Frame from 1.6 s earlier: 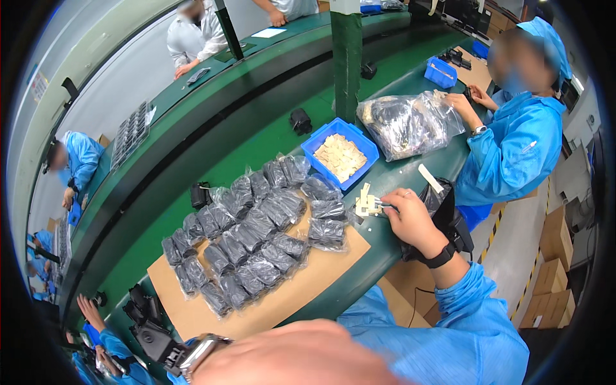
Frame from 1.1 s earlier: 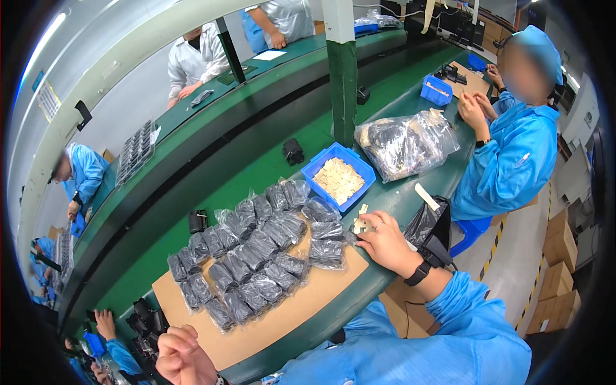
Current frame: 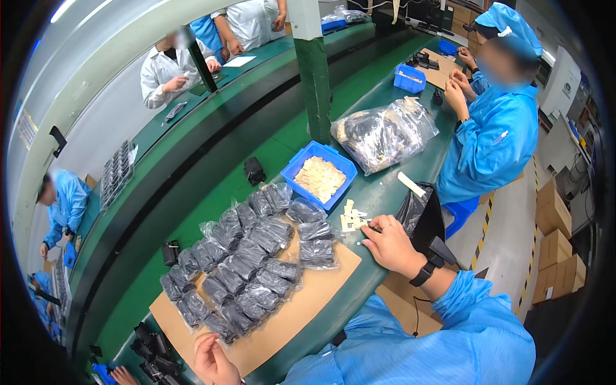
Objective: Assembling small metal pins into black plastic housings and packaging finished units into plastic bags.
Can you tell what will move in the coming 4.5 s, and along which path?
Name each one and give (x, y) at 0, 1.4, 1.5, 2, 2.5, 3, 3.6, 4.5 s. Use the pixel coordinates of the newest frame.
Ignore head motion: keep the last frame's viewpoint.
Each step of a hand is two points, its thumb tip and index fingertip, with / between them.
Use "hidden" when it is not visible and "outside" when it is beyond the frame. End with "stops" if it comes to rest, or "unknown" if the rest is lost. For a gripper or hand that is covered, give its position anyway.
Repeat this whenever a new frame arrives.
cream paper strip: (411, 184) (411, 184) (411, 184) (369, 173) (325, 163) (318, 164) (311, 179) (311, 179)
left hand: (214, 343)/(214, 336) (223, 340)/(222, 334) (221, 342)/(218, 335) (222, 344)/(218, 337) (213, 355)/(210, 348) (193, 360)/(190, 353) (180, 314)/(172, 301) (191, 280)/(176, 269)
right hand: (368, 243)/(365, 230) (380, 211)/(372, 219) (390, 199)/(384, 193) (382, 192)/(383, 186) (326, 164)/(331, 164) (327, 164)/(323, 163) (259, 212)/(256, 203) (218, 239)/(225, 237)

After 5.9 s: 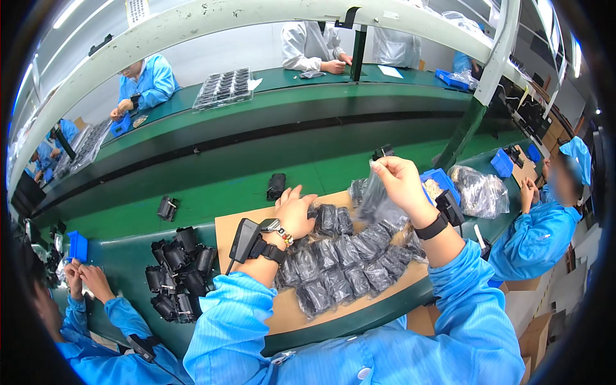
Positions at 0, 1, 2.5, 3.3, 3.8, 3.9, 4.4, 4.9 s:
bunch of clear plastic bags: (377, 199) (373, 204) (362, 230) (376, 228) (403, 220) (405, 220) (395, 218) (376, 236)
black plastic housing: (368, 204) (360, 221) hidden hidden hidden hidden hidden hidden
black plastic housing: (344, 220) hidden (332, 224) (344, 226) (378, 237) (378, 237) (378, 237) hidden
black plastic housing: (326, 219) (326, 219) (326, 219) (326, 219) (326, 219) (326, 219) (366, 215) (336, 221)
black plastic housing: (299, 204) (299, 204) (299, 204) (299, 204) (299, 204) (299, 204) (342, 208) (303, 210)
left hand: (311, 221)/(310, 195) (356, 212)/(355, 210) (307, 224)/(314, 220) (320, 224)/(324, 220) (340, 233)/(342, 230) (341, 228)/(341, 226) (343, 207)/(339, 211) (304, 194)/(302, 194)
right hand: (373, 167)/(371, 173) (377, 183)/(377, 177) (332, 206)/(321, 201) (348, 217)/(344, 215) (379, 190)/(381, 187) (382, 192)/(383, 189) (383, 196)/(382, 192) (354, 203)/(352, 203)

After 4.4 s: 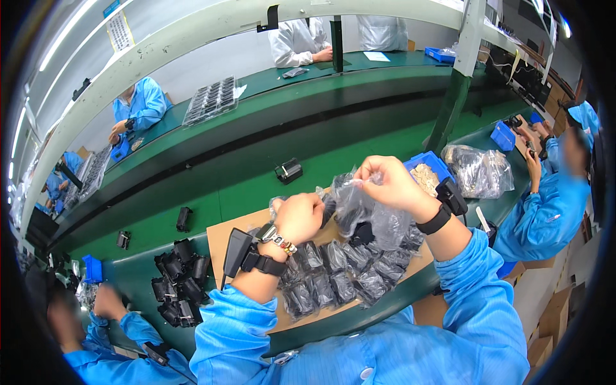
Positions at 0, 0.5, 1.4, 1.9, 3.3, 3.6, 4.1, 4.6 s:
bunch of clear plastic bags: (375, 214) (354, 235) (341, 231) (342, 239) (318, 247) (293, 224) (291, 231) (286, 223)
black plastic housing: (348, 212) (318, 220) hidden hidden hidden hidden hidden hidden
black plastic housing: (325, 206) (287, 213) (301, 230) hidden hidden hidden hidden hidden
black plastic housing: (272, 236) (272, 236) (281, 235) (285, 234) (259, 227) (268, 229) (262, 238) (254, 254)
left hand: (323, 206)/(320, 210) (282, 197)/(281, 198) (314, 202)/(308, 206) (276, 223)/(273, 223) (253, 205)/(258, 211) (254, 213)/(257, 215) (261, 235)/(255, 221) (245, 225)/(247, 226)
right hand: (360, 192)/(358, 187) (328, 203)/(326, 202) (316, 210)/(316, 209) (305, 213)/(310, 207) (283, 232)/(285, 230) (294, 205)/(292, 203) (290, 205)/(289, 204) (286, 208)/(291, 207)

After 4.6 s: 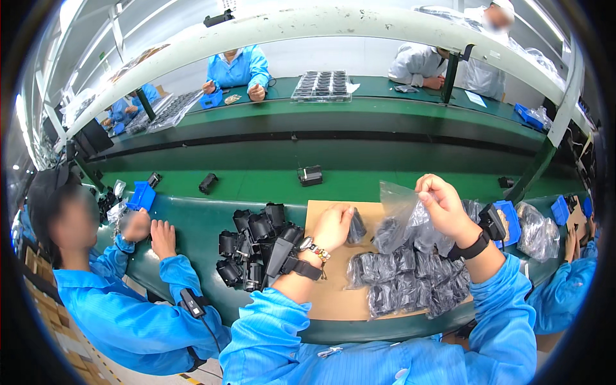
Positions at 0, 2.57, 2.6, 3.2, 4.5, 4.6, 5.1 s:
bunch of clear plastic bags: (409, 217) (391, 233) (391, 233) (399, 232) (412, 216) (398, 221) (391, 239)
black plastic housing: (355, 227) (369, 213) (370, 215) hidden hidden hidden hidden
black plastic housing: (358, 270) hidden hidden (351, 257) (360, 253) (360, 250) (358, 232)
black plastic housing: (371, 268) (371, 268) (371, 268) hidden (318, 258) (313, 256) (326, 240)
left hand: (350, 209)/(347, 211) (346, 281)/(345, 270) (346, 280)/(344, 269) (349, 240)/(338, 249) (293, 238)/(297, 236) (291, 235)/(296, 233) (300, 218)/(304, 217)
right hand: (415, 204)/(419, 204) (374, 210)/(377, 208) (374, 209)/(377, 207) (350, 263)/(351, 248) (359, 259)/(358, 237) (359, 265)/(367, 255) (358, 205)/(359, 209)

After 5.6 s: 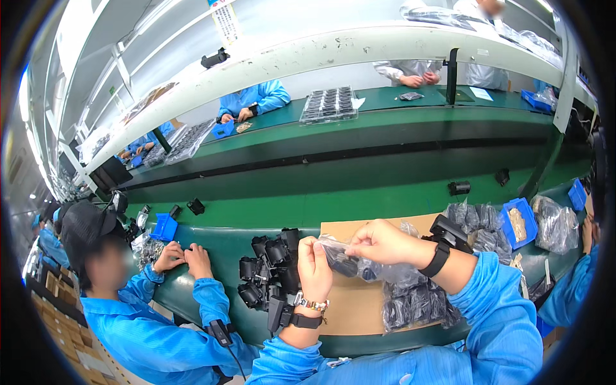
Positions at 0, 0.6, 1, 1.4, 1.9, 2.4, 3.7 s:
bunch of clear plastic bags: (390, 265) (366, 225) (430, 221) (437, 268) (404, 297) (396, 273) (410, 283)
black plastic housing: (368, 270) (374, 249) (374, 249) (374, 249) (374, 249) hidden hidden
black plastic housing: (342, 261) (353, 260) (348, 280) stops
black plastic housing: (397, 313) (397, 313) (397, 313) (399, 313) (359, 276) (369, 248) hidden
black plastic housing: (397, 280) (397, 280) (397, 280) (397, 280) hidden hidden (374, 272)
left hand: (318, 243)/(322, 241) (387, 323)/(379, 312) (376, 310)/(374, 311) (383, 317)/(382, 321) (371, 285)/(374, 290) (386, 306)/(383, 295) (342, 272)/(376, 263)
right hand: (348, 253)/(354, 252) (373, 196)/(387, 209) (452, 178)/(447, 164) (436, 215)/(431, 215) (376, 296)/(387, 286) (379, 238)/(376, 239) (398, 240)/(395, 239)

